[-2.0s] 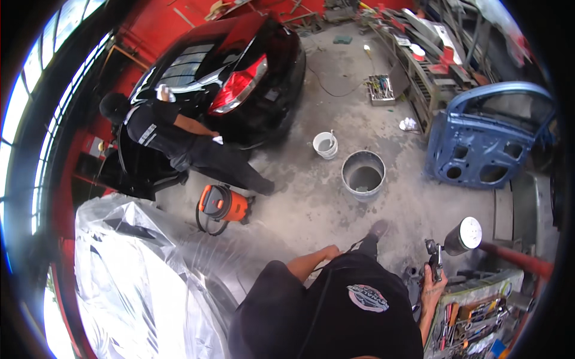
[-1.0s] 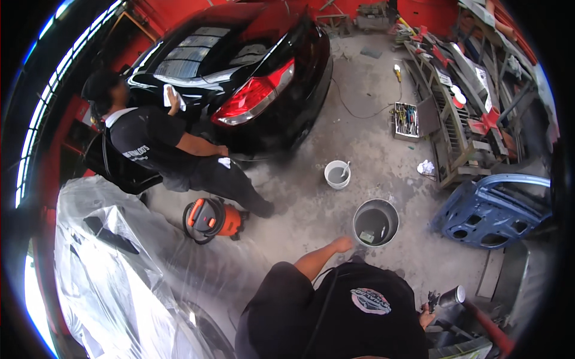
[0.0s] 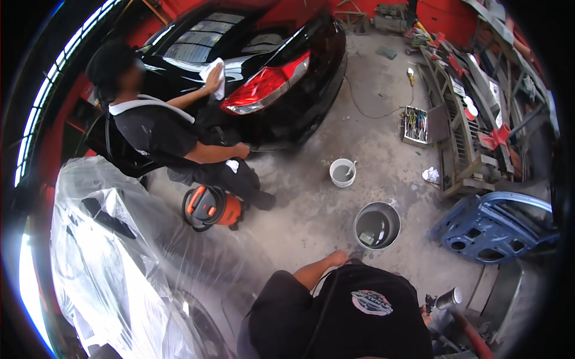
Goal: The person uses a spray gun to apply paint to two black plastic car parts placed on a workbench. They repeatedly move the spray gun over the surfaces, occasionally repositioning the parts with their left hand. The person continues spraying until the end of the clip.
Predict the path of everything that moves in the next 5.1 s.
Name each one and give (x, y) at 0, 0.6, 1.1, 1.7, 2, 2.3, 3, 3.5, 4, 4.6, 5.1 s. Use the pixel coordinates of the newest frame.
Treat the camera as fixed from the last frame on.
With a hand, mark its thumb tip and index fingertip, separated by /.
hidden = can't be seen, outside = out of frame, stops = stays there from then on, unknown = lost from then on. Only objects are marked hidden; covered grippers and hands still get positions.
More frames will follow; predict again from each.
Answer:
metal spray gun with white-lidded cup: (440, 302) (442, 304) (440, 312) (439, 312) (446, 317) (433, 329) (427, 340) (436, 354) hidden outside outside
black air hose: hidden hidden hidden hidden hidden hidden (367, 271) (394, 309) (421, 350) (433, 331) (451, 344)
left hand: (348, 258)/(345, 261) (354, 251)/(350, 253) (355, 255)/(350, 256) (374, 273)/(373, 273) (366, 265)/(363, 266) (368, 267)/(363, 269) (365, 275)/(361, 274) (406, 289)/(405, 285) (438, 338)/(430, 344) (444, 327)/(440, 324) (465, 333)/(463, 329)
right hand: (423, 305)/(420, 308) (425, 303)/(422, 306) (429, 304)/(425, 308) (432, 301)/(427, 305) (434, 311)/(428, 315) (423, 325)/(416, 328) (416, 337)/(414, 336) (423, 352)/(427, 354) outside outside outside

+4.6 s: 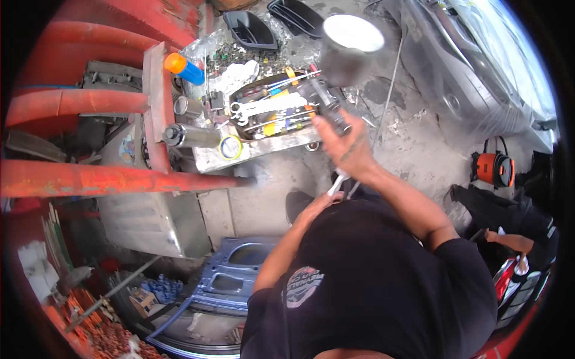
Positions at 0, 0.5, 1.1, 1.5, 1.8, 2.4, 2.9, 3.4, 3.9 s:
metal spray gun with white-lidded cup: (334, 79) (265, 59) (217, 40) (204, 32) (212, 16) (246, 44) (291, 54) (291, 16) (325, 45)
black air hose: (352, 189) (305, 185) (295, 170) (298, 156) (286, 139) (314, 176) (317, 183) (311, 156) (321, 175)
left hand: (342, 201)/(345, 200) (300, 210)/(305, 211) (290, 200)/(300, 199) (291, 187)/(301, 185) (286, 173)/(297, 167) (293, 197)/(300, 192) (299, 205)/(306, 203) (302, 183)/(312, 179) (293, 194)/(304, 190)
right hand: (316, 123)/(319, 115) (247, 92)/(266, 82) (211, 74)/(227, 66) (199, 58)/(215, 51) (206, 42)/(222, 34) (234, 72)/(253, 70) (270, 81)/(289, 77) (271, 38)/(286, 41) (298, 64)/(309, 70)

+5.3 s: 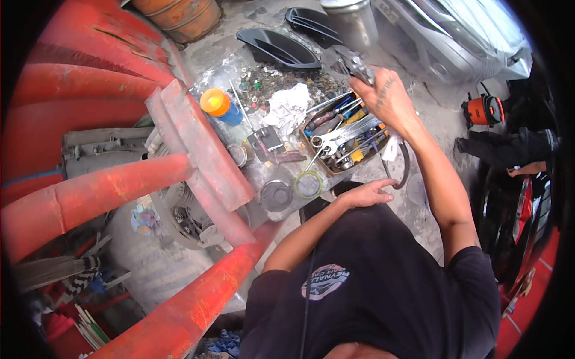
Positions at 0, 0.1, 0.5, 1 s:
metal spray gun with white-lidded cup: (354, 50) (360, 50) (325, 20) (286, 13)
black air hose: (406, 166) (410, 166) (409, 135) (401, 107)
left hand: (393, 198)/(397, 182) (396, 200)/(401, 181) (409, 173)/(409, 153) (421, 141)/(411, 117)
right hand: (350, 78)/(359, 74) (355, 79)/(363, 75) (335, 49)/(338, 43) (301, 36)/(306, 31)

